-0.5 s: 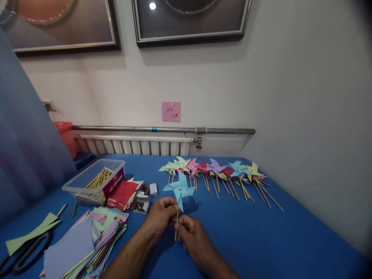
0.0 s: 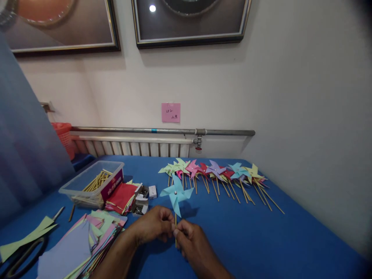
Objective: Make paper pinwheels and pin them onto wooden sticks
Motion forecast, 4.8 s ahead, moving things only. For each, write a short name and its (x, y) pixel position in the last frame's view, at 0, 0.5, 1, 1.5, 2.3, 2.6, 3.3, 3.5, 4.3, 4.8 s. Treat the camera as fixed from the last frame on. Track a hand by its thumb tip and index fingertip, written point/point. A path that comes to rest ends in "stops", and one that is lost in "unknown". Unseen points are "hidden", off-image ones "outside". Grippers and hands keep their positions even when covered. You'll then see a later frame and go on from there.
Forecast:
right hand: (172, 230)/(174, 239) (170, 230)/(176, 241) (170, 230)/(175, 240) (171, 229)/(175, 239) (174, 226)/(179, 237) (173, 227)/(179, 236) (174, 233)/(176, 239) (174, 233)/(176, 240) (176, 224)/(181, 233) (175, 224)/(181, 233)

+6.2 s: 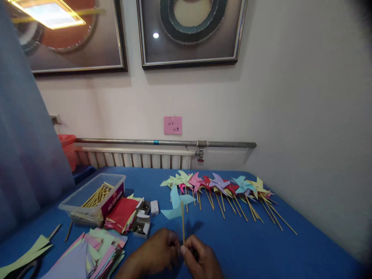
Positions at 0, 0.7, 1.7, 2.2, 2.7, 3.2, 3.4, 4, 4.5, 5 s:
light blue paper pinwheel on a stick: (178, 205) (186, 205) (184, 206) (187, 205) (187, 205) (188, 202) (182, 205) (175, 199) (177, 198) (196, 179)
left hand: (180, 251)/(178, 256) (176, 255)/(177, 256) (183, 229)/(179, 234) (184, 227)/(184, 227) (188, 233)/(185, 241) (186, 239)/(182, 247) (188, 235)/(185, 241) (185, 226)/(178, 235) (187, 231)/(181, 240) (185, 241)/(186, 252)
right hand: (180, 244)/(185, 256) (181, 241)/(185, 255) (182, 243)/(185, 256) (182, 241)/(185, 255) (183, 240)/(185, 253) (186, 240)/(187, 251) (184, 243)/(184, 252) (183, 247)/(184, 255) (186, 246)/(185, 253) (205, 213)/(204, 220)

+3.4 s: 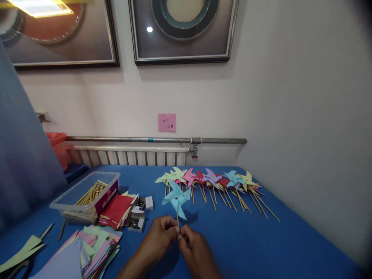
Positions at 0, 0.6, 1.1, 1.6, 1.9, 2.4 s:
light blue paper pinwheel on a stick: (176, 199) (169, 194) (171, 193) (189, 175) (200, 174) (203, 175)
left hand: (181, 227)/(178, 232) (179, 218)/(172, 227) (180, 223)/(174, 231) (179, 233)/(180, 242) (178, 236)/(182, 241) (177, 238)/(181, 244)
right hand: (178, 234)/(177, 243) (177, 238)/(177, 245) (180, 237)/(178, 243) (198, 206)/(197, 212) (206, 197)/(206, 201) (209, 199)/(209, 202)

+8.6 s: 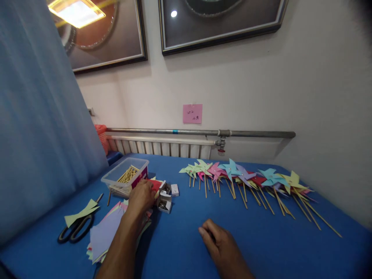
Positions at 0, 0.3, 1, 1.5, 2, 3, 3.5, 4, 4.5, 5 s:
red paper square with slits: (154, 185) (154, 185) (154, 185) (154, 185) (155, 187) (154, 185) (149, 180) (164, 180) (212, 208) (219, 209)
left hand: (152, 190)/(152, 191) (151, 194)/(151, 195) (148, 197)/(150, 196) (148, 198)/(151, 197) (150, 198)/(151, 197) (147, 192)/(149, 188) (142, 180)/(141, 182) (160, 178)/(161, 182) (195, 196)/(190, 205) (196, 195)/(191, 204)
right hand: (199, 226)/(207, 242) (200, 226)/(207, 241) (199, 227)/(206, 242) (199, 227)/(207, 242) (199, 228)/(207, 242) (199, 228)/(205, 242) (199, 227)/(206, 242) (201, 224)/(210, 241) (212, 212)/(207, 222) (215, 207)/(216, 209)

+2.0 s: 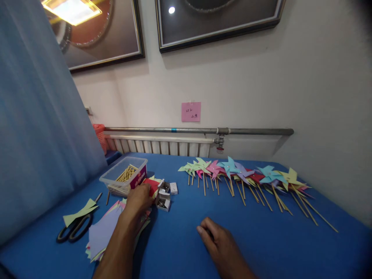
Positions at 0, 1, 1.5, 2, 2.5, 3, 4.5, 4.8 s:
red paper square with slits: (151, 186) (150, 184) (146, 179) (159, 178) (208, 206) (214, 207) (216, 221) (215, 222)
left hand: (149, 197)/(150, 196) (146, 191)/(147, 187) (140, 179)/(140, 181) (158, 177)/(159, 181) (194, 194)/(188, 203) (194, 193)/(189, 202) (205, 209)/(201, 207) (205, 209)/(201, 208)
right hand: (198, 225)/(205, 239) (197, 225)/(204, 239) (197, 225)/(205, 239) (199, 221)/(208, 238) (210, 210)/(206, 220) (213, 205)/(215, 207) (209, 210)/(202, 210) (207, 211)/(203, 207)

